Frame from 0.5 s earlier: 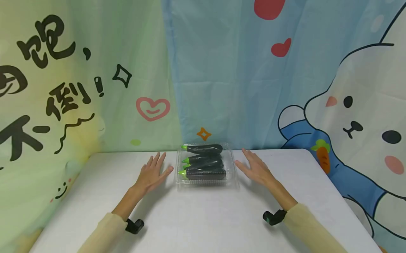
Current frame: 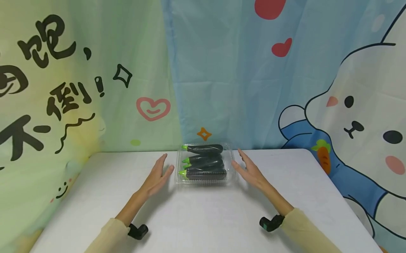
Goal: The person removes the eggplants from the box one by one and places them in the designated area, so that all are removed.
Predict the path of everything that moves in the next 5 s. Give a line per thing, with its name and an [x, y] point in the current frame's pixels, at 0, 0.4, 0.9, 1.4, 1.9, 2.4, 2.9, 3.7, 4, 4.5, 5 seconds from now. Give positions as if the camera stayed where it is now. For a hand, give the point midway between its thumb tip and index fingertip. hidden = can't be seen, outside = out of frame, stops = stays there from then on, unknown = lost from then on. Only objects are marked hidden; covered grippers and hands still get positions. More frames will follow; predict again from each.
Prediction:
left hand: [176, 159] [180, 160] [181, 162] [185, 166] [186, 167] stops
right hand: [240, 154] [239, 156] [238, 158] [237, 162] [236, 165] [235, 168] stops

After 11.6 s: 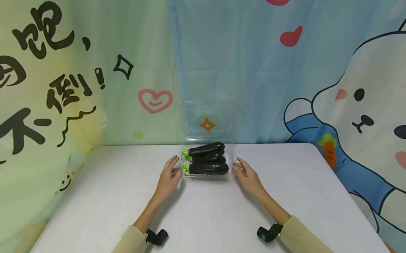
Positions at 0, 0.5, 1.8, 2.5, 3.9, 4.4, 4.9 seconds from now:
right hand: [240, 161] [226, 158] [199, 164] [199, 165] [202, 166] [203, 163] [205, 162]

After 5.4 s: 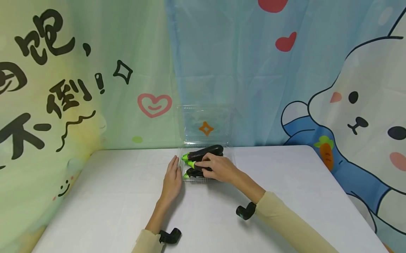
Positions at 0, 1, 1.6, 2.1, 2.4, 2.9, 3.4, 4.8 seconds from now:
dark eggplant with green stem: [209, 168] [215, 163] [219, 161] [225, 158] [227, 158] [235, 155] [245, 154] [249, 156]
right hand: [204, 166] [209, 159] [214, 157] [221, 151] [224, 151] [232, 149] [242, 146] [249, 147]

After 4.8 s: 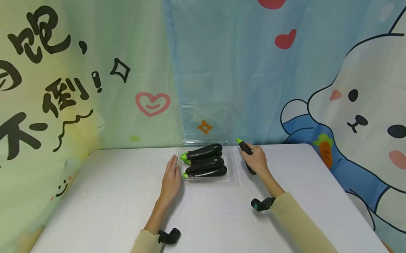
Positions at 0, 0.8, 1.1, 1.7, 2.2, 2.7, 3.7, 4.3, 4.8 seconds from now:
right hand: [249, 146] [247, 147] [246, 147] [247, 149] [247, 150] [248, 150] [242, 142] [214, 153] [209, 155]

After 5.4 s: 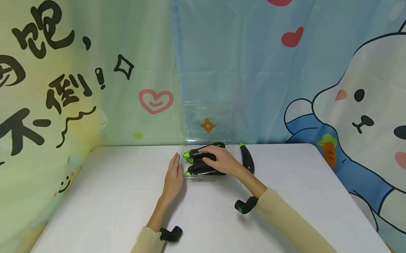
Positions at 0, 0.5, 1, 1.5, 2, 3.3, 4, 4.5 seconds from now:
dark eggplant with green stem: [206, 150] [205, 152] [206, 151] [205, 151] [205, 150] [207, 148] [219, 139] [224, 139]
right hand: [206, 154] [205, 151] [203, 151] [203, 149] [203, 148] [206, 147] [217, 138] [221, 137]

